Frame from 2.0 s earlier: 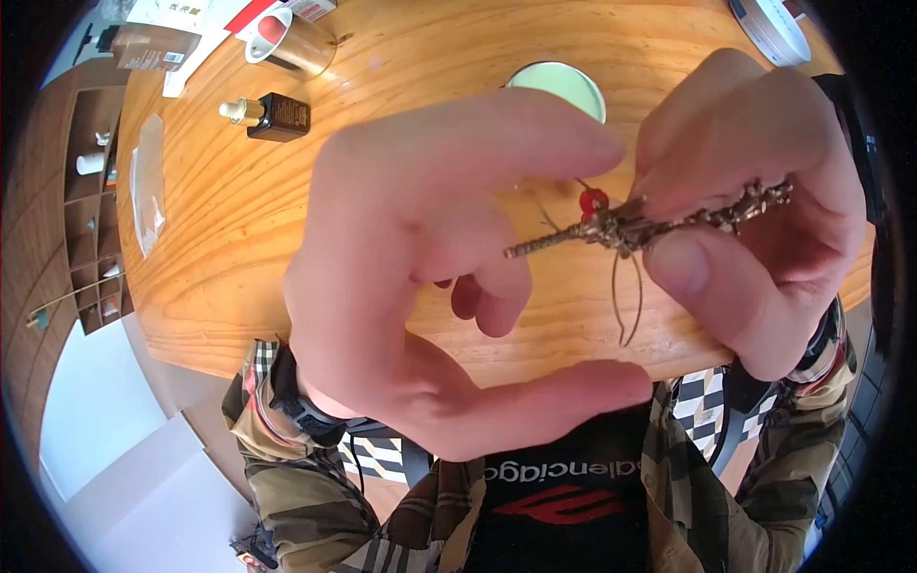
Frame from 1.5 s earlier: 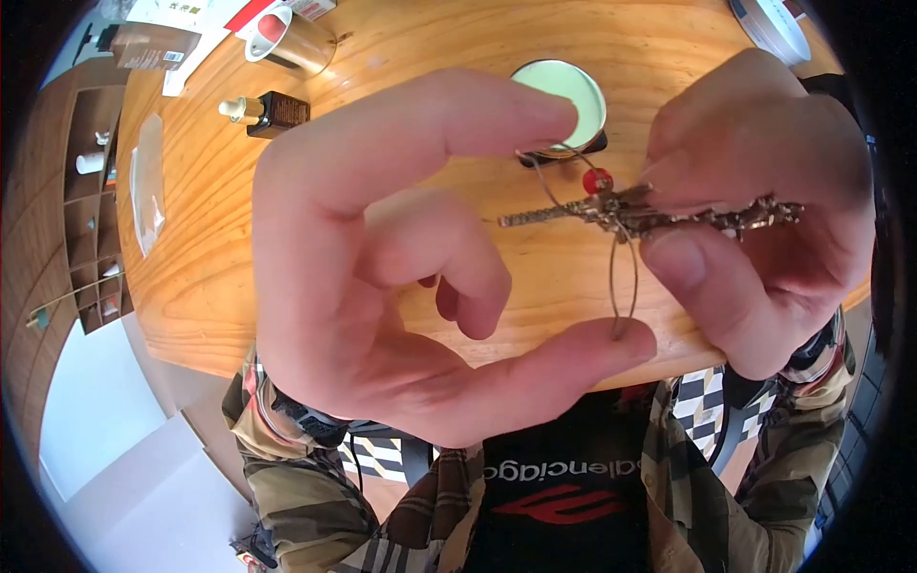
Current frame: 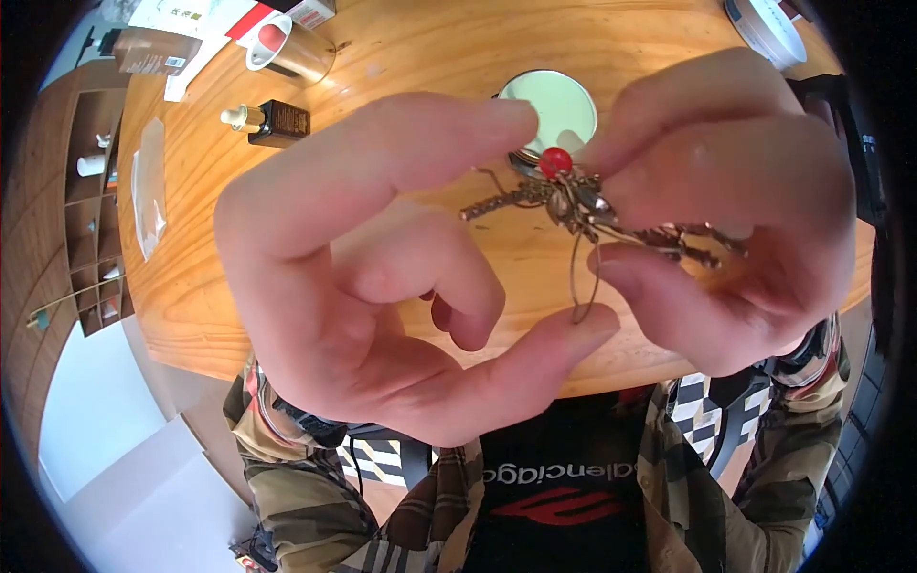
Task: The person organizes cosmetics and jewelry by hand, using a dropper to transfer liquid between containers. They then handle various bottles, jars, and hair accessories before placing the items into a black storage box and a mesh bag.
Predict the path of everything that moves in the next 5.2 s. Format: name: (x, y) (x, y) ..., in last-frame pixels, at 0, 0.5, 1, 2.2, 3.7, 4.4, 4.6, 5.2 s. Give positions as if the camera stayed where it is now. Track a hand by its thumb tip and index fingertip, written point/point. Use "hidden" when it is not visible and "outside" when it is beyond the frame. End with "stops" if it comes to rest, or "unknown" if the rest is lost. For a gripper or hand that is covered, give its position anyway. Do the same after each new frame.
gold hair clip with pale petals and red beads: (595, 212) (572, 241) (565, 234) (559, 208) (544, 196) (547, 202) (544, 203) (540, 189)
left hand: (565, 300)/(351, 56) (544, 337)/(380, 54) (542, 359)/(480, 131) (546, 299)/(437, 125) (522, 275)/(488, 125) (508, 265)/(488, 121) (511, 271)/(491, 124) (531, 263)/(493, 107)
right hand: (627, 239)/(624, 201) (599, 256)/(593, 168) (596, 262)/(587, 187) (610, 241)/(629, 163) (598, 235)/(609, 177) (630, 214)/(613, 164) (613, 222)/(592, 169) (624, 218)/(615, 173)

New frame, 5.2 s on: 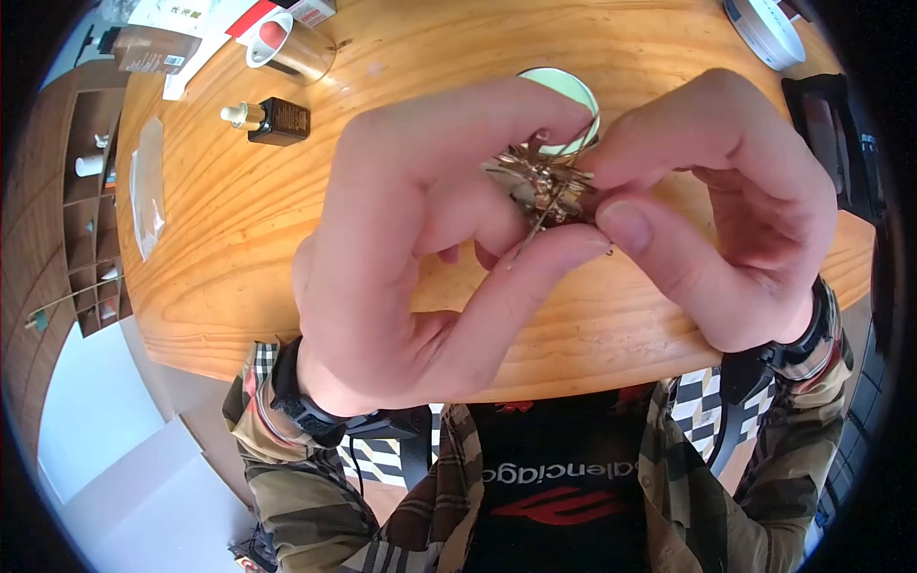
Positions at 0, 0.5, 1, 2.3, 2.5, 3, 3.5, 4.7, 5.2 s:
gold hair clip with pale petals and red beads: (547, 186) (553, 190) (565, 185) (525, 199) (529, 196) (525, 205) (544, 205) (523, 160) (540, 117)
left hand: (538, 261)/(502, 102) (521, 252)/(502, 102) (525, 234)/(502, 70) (534, 250)/(473, 131) (531, 250)/(482, 124) (523, 253)/(487, 151) (525, 229)/(492, 136) (501, 215)/(468, 104) (489, 167)/(473, 118)
right hand: (630, 215)/(622, 171) (632, 207)/(624, 165) (645, 186)/(633, 147) (570, 252)/(594, 179) (593, 247)/(583, 172) (595, 256)/(585, 189) (610, 209)/(601, 176) (586, 231)/(578, 175) (607, 141)/(582, 103)

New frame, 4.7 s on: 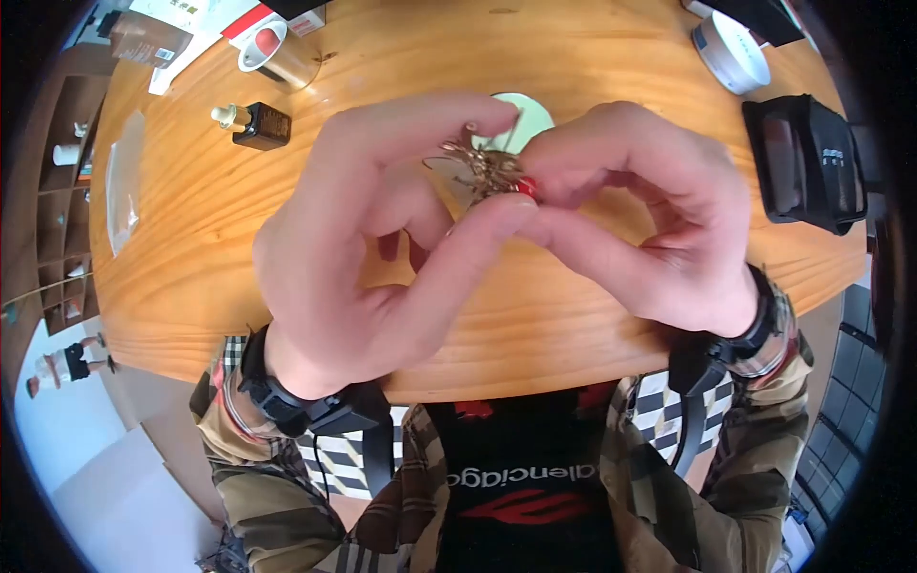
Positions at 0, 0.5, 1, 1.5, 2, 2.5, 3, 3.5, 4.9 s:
gold hair clip with pale petals and red beads: (487, 170) (504, 134) (531, 110) (693, 24) outside outside hidden hidden hidden
left hand: (466, 219)/(443, 120) (456, 177)/(446, 133) (422, 151)/(459, 76) (407, 148)/(433, 102) (459, 172)/(472, 162) (419, 129)/(428, 125) (410, 107)/(414, 105) (409, 123)/(406, 119) (426, 131)/(422, 124)
right hand: (542, 235)/(535, 184) (562, 156)/(542, 123) (600, 160)/(616, 142) (726, 103)/(771, 100) unknown

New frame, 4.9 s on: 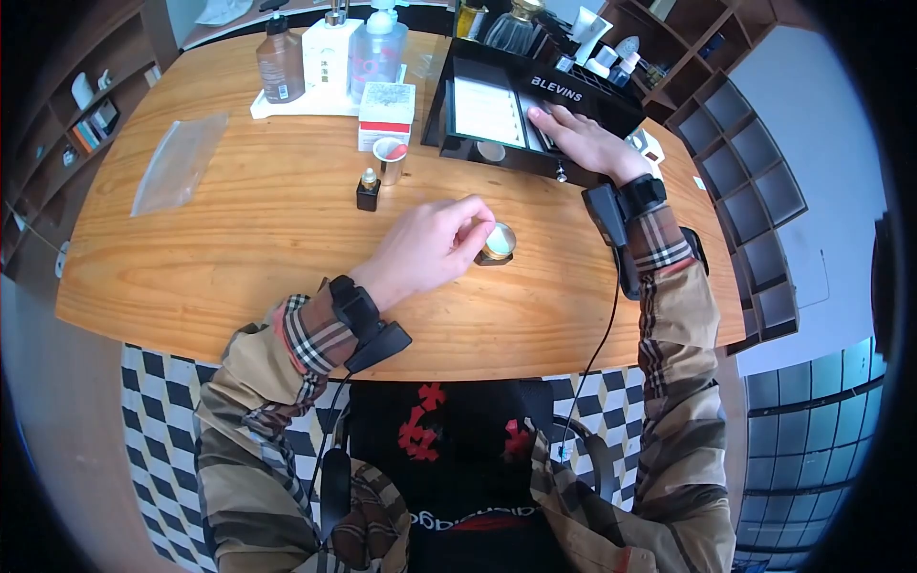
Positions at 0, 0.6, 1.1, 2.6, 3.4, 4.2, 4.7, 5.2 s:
metal claw clip with dark red roses: hidden (556, 119) (551, 125) (557, 147) (533, 269) (535, 282) (533, 281) (533, 271)
left hand: (488, 227)/(481, 225) (487, 228)/(480, 227) (489, 231)/(482, 228) (494, 224)/(488, 192) (513, 307)/(521, 230) (515, 313)/(539, 250) (506, 312)/(522, 250) (525, 301)/(510, 227)
right hand: (532, 114)/(552, 105) (545, 140)/(550, 123) (568, 115)/(561, 106) (582, 154)/(586, 144) (557, 279)/(558, 239) (544, 299)/(549, 255) (533, 305)/(540, 255) (541, 297)/(540, 256)

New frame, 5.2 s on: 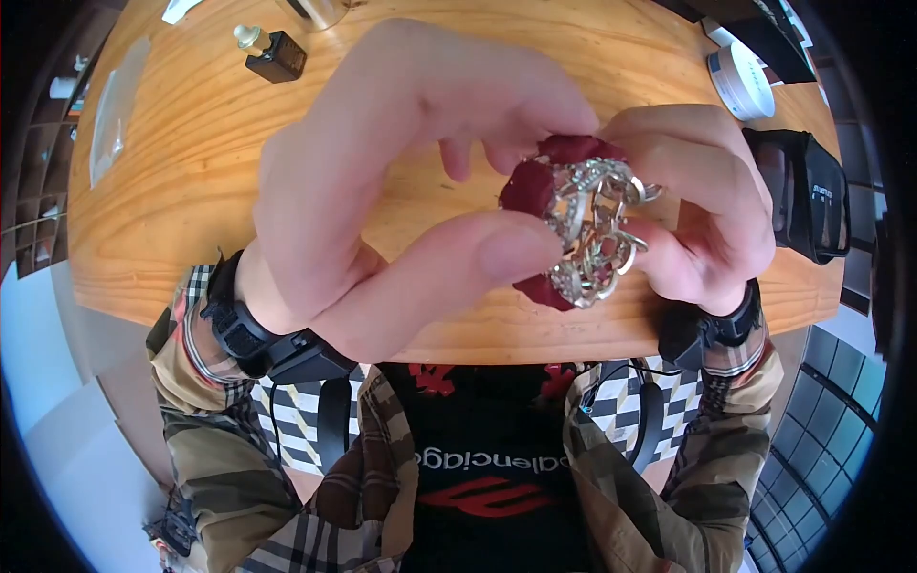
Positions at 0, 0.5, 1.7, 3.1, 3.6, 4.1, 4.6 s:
metal claw clip with dark red roses: (576, 221) (570, 189) (582, 144) (570, 137) stops
left hand: (495, 374)/(487, 72) (476, 265)/(479, 32) (431, 152)/(477, 78) (520, 192)/(517, 110) (544, 198)/(518, 106) (540, 195)/(517, 108) (530, 198)/(512, 99)
right hand: (597, 276)/(615, 158) (598, 241)/(607, 132) (628, 176)/(626, 133) (621, 174)/(632, 123) (618, 168)/(632, 108) (617, 172)/(624, 110) (617, 168)/(616, 108)

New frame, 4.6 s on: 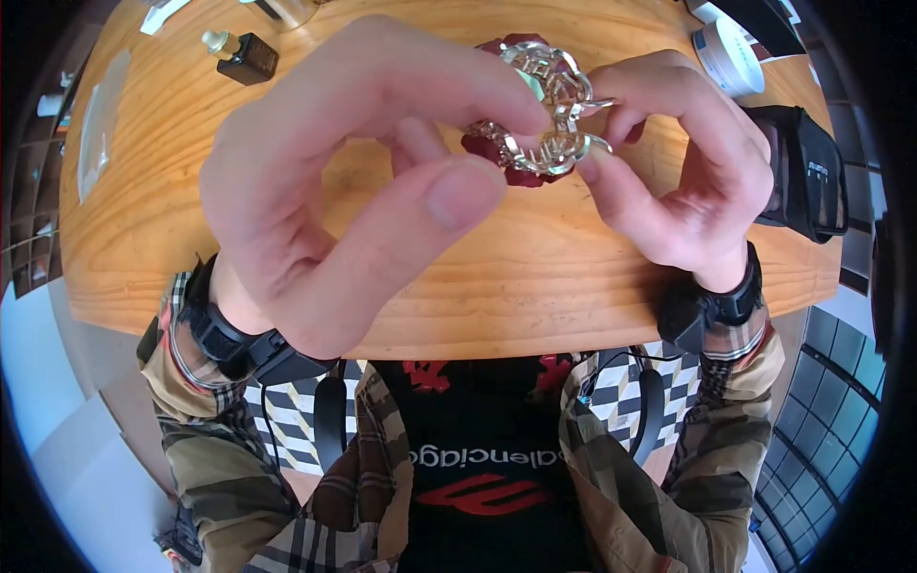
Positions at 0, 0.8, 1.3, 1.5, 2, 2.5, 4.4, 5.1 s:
left hand: (479, 180)/(471, 79) (461, 141)/(485, 100) (469, 137)/(493, 102) (465, 138)/(490, 104) (428, 139)/(453, 105) (431, 145)/(453, 105) (441, 150)/(459, 120) (426, 140)/(451, 112)

